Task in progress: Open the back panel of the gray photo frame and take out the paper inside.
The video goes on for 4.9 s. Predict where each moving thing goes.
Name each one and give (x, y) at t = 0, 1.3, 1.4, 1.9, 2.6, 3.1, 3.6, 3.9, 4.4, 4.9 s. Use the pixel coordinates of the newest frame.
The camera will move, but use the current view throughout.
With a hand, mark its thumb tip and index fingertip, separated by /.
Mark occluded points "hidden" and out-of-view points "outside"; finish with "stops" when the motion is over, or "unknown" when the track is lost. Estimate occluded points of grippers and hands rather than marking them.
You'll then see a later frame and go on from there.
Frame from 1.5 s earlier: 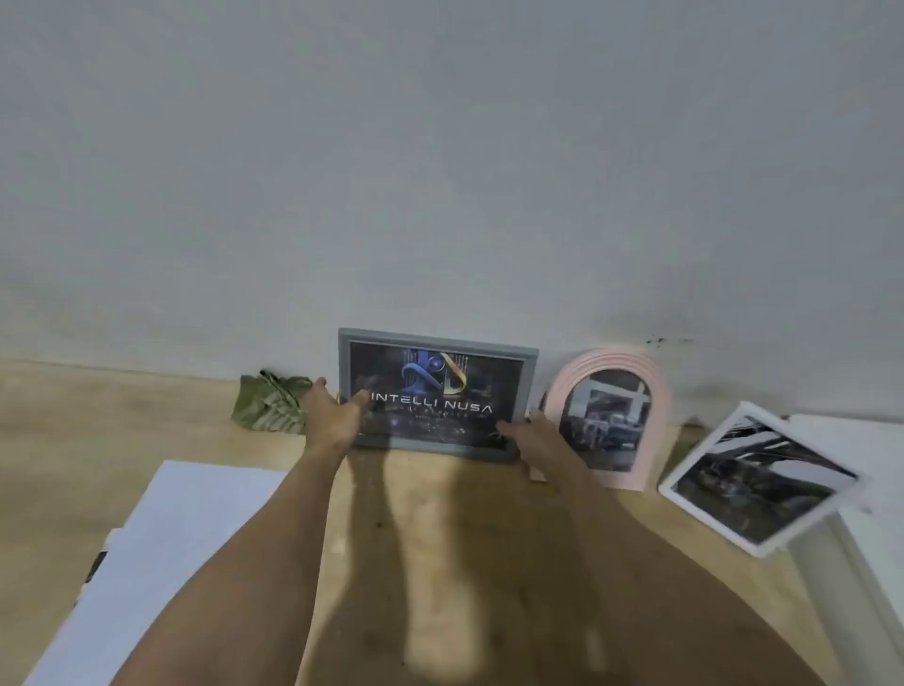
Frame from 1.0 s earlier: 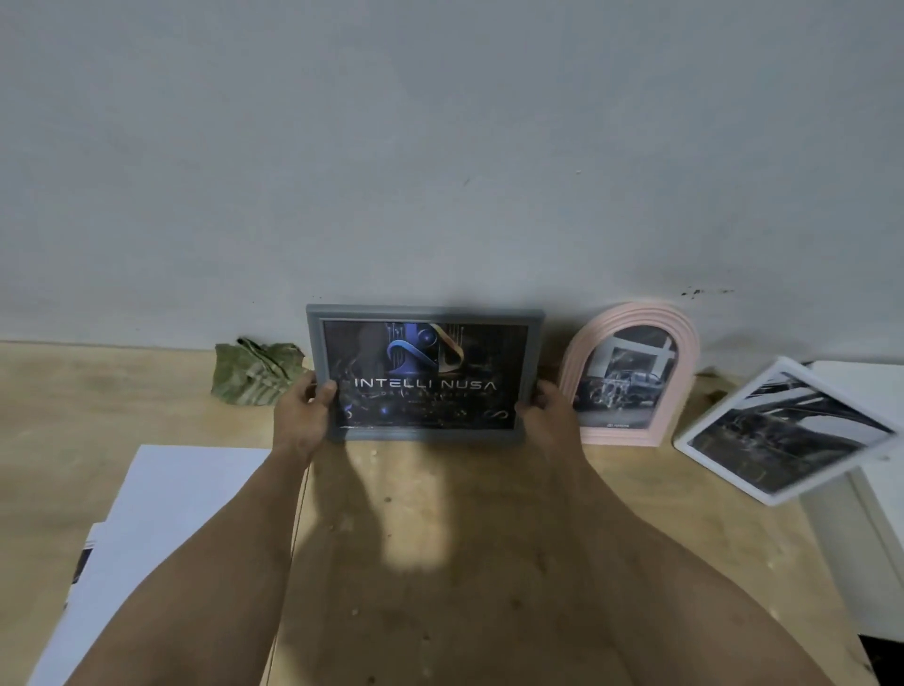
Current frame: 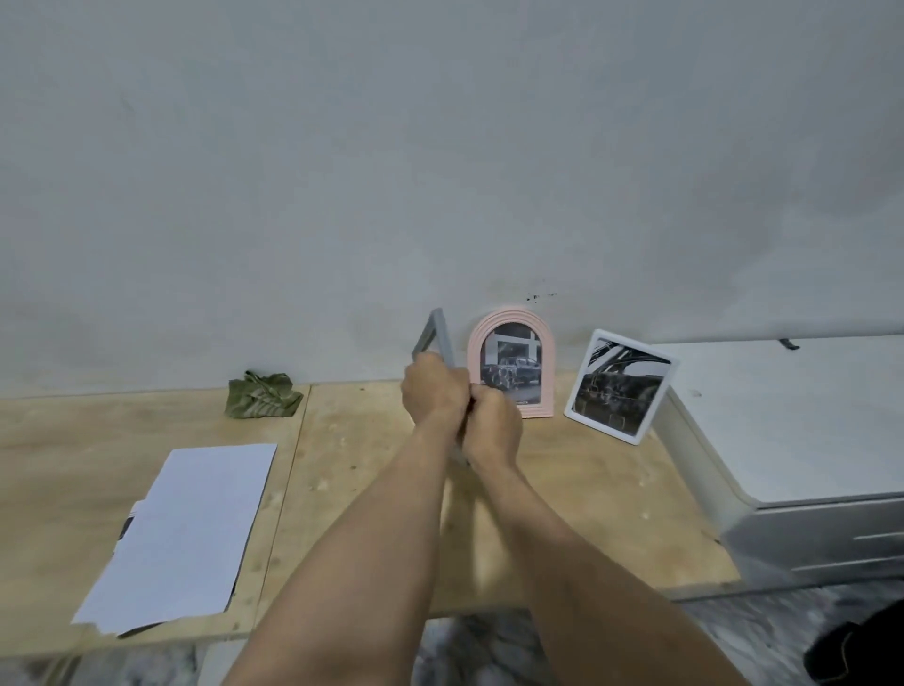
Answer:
gray photo frame: (438, 354) (401, 540) (394, 535) stops
brown backing board: hidden (396, 532) (397, 530) (402, 531) (433, 500) (578, 495) (586, 518) stops
paper with dark logo print and white back: hidden (332, 483) (334, 476) (334, 476) (334, 476) (334, 476) (334, 476) (334, 476) (401, 528) (398, 525)
left hand: (459, 367)/(451, 373) (324, 504)/(321, 501) (343, 499)/(334, 494) (354, 464)/(329, 484) (377, 430)/(357, 461) (488, 510)/(493, 494) (508, 531)/(502, 517) (471, 518)/(469, 511) (340, 536)/(317, 528) (319, 525)/(319, 535)
right hand: (466, 400)/(459, 405) (481, 538)/(481, 525) (469, 559)/(492, 517) (452, 584)/(489, 533) (521, 513)/(513, 512) (675, 509)/(666, 503) (690, 532)/(678, 529) (628, 516)/(616, 513) (493, 538)/(492, 546) (484, 541)/(478, 535)

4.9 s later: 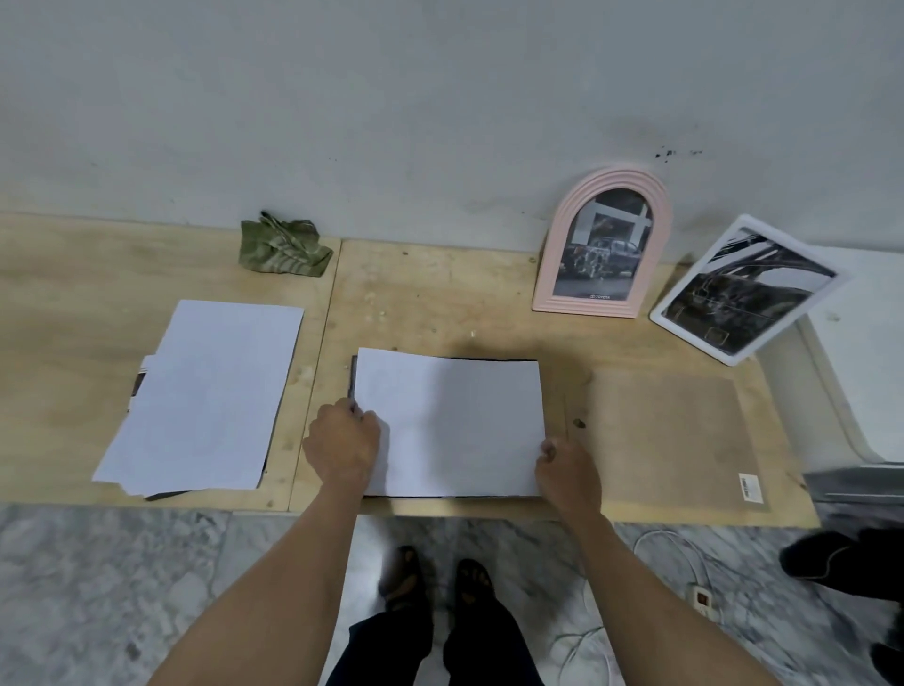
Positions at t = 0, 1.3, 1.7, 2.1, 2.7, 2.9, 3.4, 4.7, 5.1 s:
paper with dark logo print and white back: (449, 426) (68, 366) (66, 375) (56, 373) stops
white paper with blue logo: (209, 395) (209, 395) (209, 395) (209, 395) (191, 410) (143, 405) (314, 349) (448, 427) (446, 430)
left hand: (361, 416)/(360, 426) outside outside (42, 443)/(48, 466) (43, 481)/(34, 491) outside (215, 390)/(196, 393) (351, 418)/(360, 411) (382, 401)/(390, 392)
right hand: (548, 458)/(539, 447) (143, 278)/(141, 264) (116, 283)/(111, 279) (192, 292)/(197, 290) (201, 322)/(198, 313) (186, 319)/(194, 318) (389, 305)/(397, 307) (544, 433)/(550, 441) (547, 426)/(550, 425)

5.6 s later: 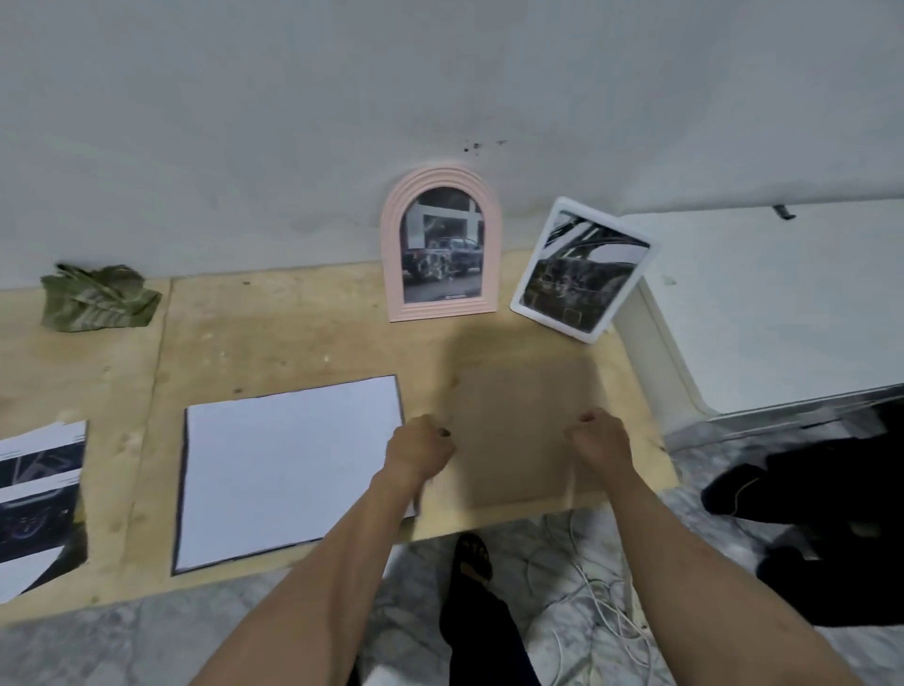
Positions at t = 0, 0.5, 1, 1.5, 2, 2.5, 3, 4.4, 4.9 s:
gray photo frame: (291, 472) (291, 472) (291, 472) (291, 472) (291, 472) (309, 450) (316, 439) (323, 469) (301, 385)
brown backing board: (525, 431) (545, 421) (294, 452) (288, 477) (297, 462) (272, 461) (277, 450) (295, 480) (261, 400)
white paper with blue logo: (291, 472) (291, 472) (291, 472) (291, 472) (291, 472) (173, 420) (174, 409) (197, 424) (149, 371)
left hand: (447, 443)/(440, 452) (445, 425)/(449, 436) (173, 485)/(183, 470) (168, 515)/(181, 495) (190, 514)/(195, 492) (175, 508)/(176, 500) (195, 512)/(190, 492) (184, 539)/(194, 528) (165, 472)/(179, 468)
right hand: (577, 432)/(579, 425) (644, 436)/(632, 427) (420, 460)/(410, 451) (409, 474)/(392, 467) (408, 455)/(406, 445) (372, 485)/(370, 453) (339, 485)/(367, 464) (381, 421)/(392, 432) (370, 364)/(368, 397)

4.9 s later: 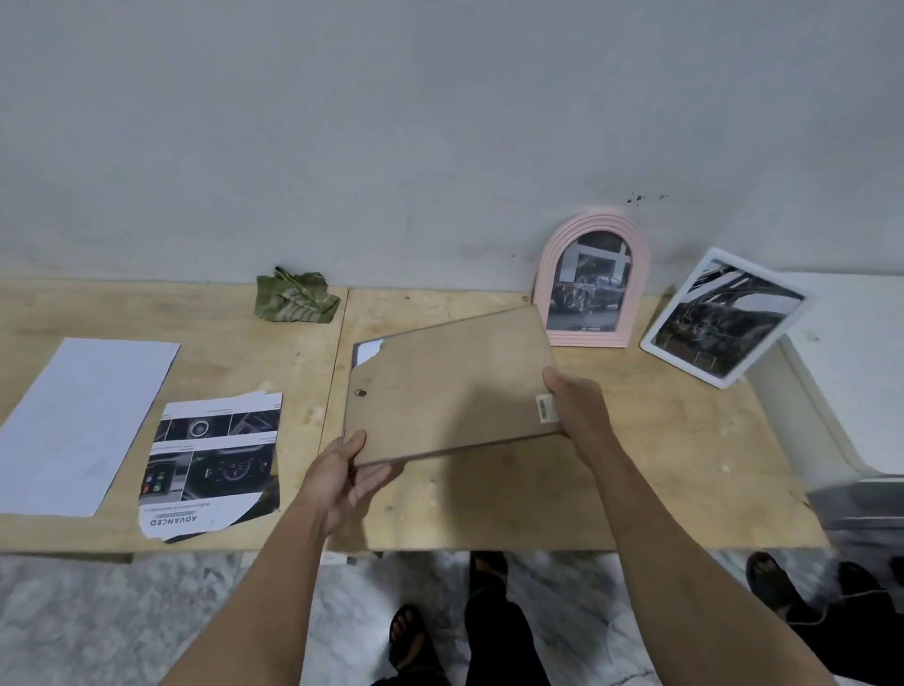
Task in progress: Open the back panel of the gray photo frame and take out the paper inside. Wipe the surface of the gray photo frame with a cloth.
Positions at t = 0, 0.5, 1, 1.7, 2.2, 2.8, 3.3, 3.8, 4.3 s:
gray photo frame: (452, 388) (412, 257) (345, 317) (261, 407) (260, 407) (260, 414) (304, 410) (394, 446) (394, 448)
brown backing board: (452, 388) (405, 230) hidden hidden hidden hidden hidden hidden hidden
white paper with blue logo: (369, 351) (362, 334) (353, 315) (272, 410) (267, 414) (265, 420) (311, 416) (397, 450) (396, 452)
green cloth: (294, 297) (294, 297) (294, 297) (294, 297) (282, 298) (276, 300) (348, 281) (439, 378) (464, 494)
left hand: (366, 437)/(371, 437) (471, 236)/(450, 276) (222, 325)/(247, 336) (143, 447)/(164, 452) (157, 430)/(175, 443) (155, 438)/(174, 452) (206, 424)/(221, 433) (302, 444)/(311, 460) (304, 443)/(308, 463)
right hand: (547, 370)/(542, 399) (469, 286)/(472, 277) (460, 292)/(490, 281) (370, 321)/(376, 347) (297, 297)/(312, 285) (288, 300)/(288, 279) (358, 272)/(346, 265) (456, 375)/(439, 359) (477, 504)/(459, 495)

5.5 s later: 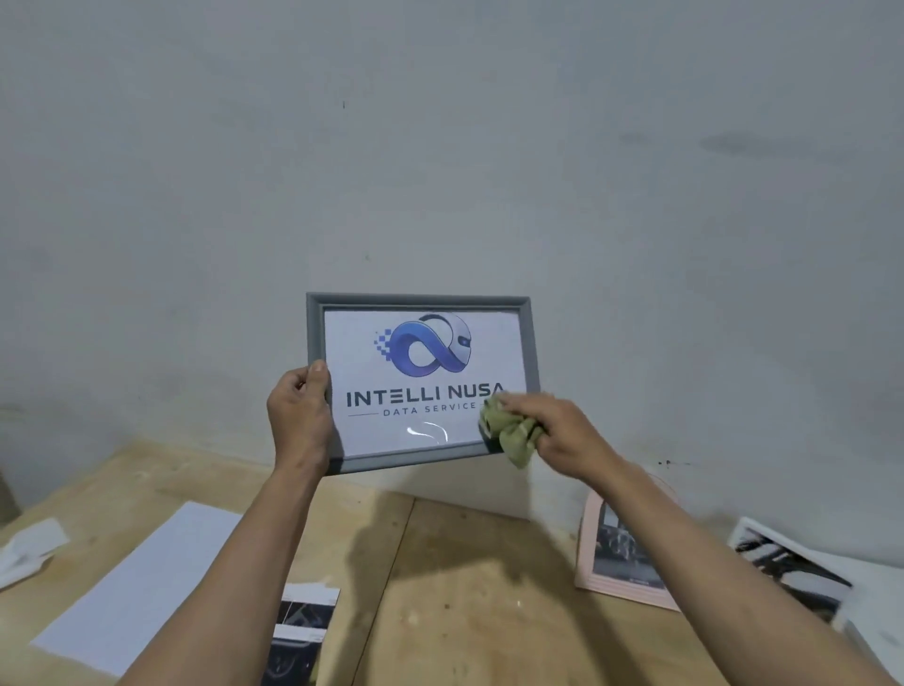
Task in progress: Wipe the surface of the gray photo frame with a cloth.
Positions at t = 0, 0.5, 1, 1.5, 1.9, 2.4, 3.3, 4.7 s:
gray photo frame: (425, 380) (484, 392) (461, 395) (452, 369) (496, 376) (434, 364) (381, 367) (456, 368)
white paper with blue logo: (425, 380) (484, 392) (461, 395) (452, 369) (496, 376) (434, 364) (381, 367) (456, 368)
green cloth: (510, 429) (512, 325) (520, 426) (441, 453) (421, 302) (395, 449) (502, 415) (345, 324)
left hand: (317, 361)/(328, 375) (370, 357)/(380, 373) (343, 368)/(354, 385) (335, 349)/(348, 364) (371, 347)/(383, 367) (310, 345)/(324, 368) (257, 339)/(272, 365) (348, 343)/(352, 328)
right hand: (542, 430)/(501, 410) (533, 349)/(491, 312) (544, 432)/(495, 417) (473, 466)/(423, 439) (445, 316)/(393, 281) (418, 450)/(378, 439) (521, 404)/(485, 393) (381, 347)/(340, 300)

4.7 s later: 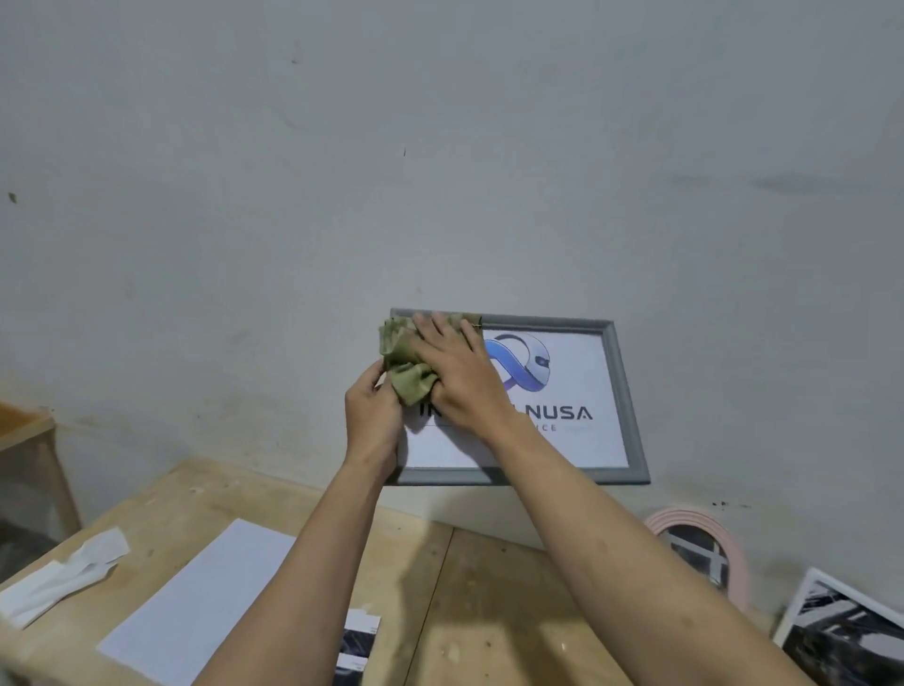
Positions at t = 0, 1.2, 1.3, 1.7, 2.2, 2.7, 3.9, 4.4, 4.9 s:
gray photo frame: (511, 399) (491, 407) (497, 410) (516, 410) (498, 382) (483, 385) (442, 380) (445, 379) (442, 404)
white paper with blue logo: (511, 399) (491, 407) (497, 410) (510, 410) (498, 382) (483, 385) (442, 380) (445, 379) (442, 404)
green cloth: (412, 355) (543, 337) (539, 349) (534, 339) (419, 402) (508, 303) (514, 417) (510, 346) (414, 457)
left hand: (410, 373)/(414, 358) (387, 378)/(389, 367) (390, 381)/(393, 370) (413, 380)/(429, 369) (398, 352)/(409, 360) (380, 349)/(395, 363) (341, 358)/(356, 369) (342, 354)/(359, 365) (354, 389)/(366, 397)
right hand: (441, 377)/(403, 332) (561, 359)/(568, 320) (555, 367)/(556, 342) (521, 367)/(532, 326) (413, 428)/(395, 405) (534, 281)/(519, 276) (516, 378)/(519, 394) (520, 362)/(512, 359) (413, 445)/(410, 453)

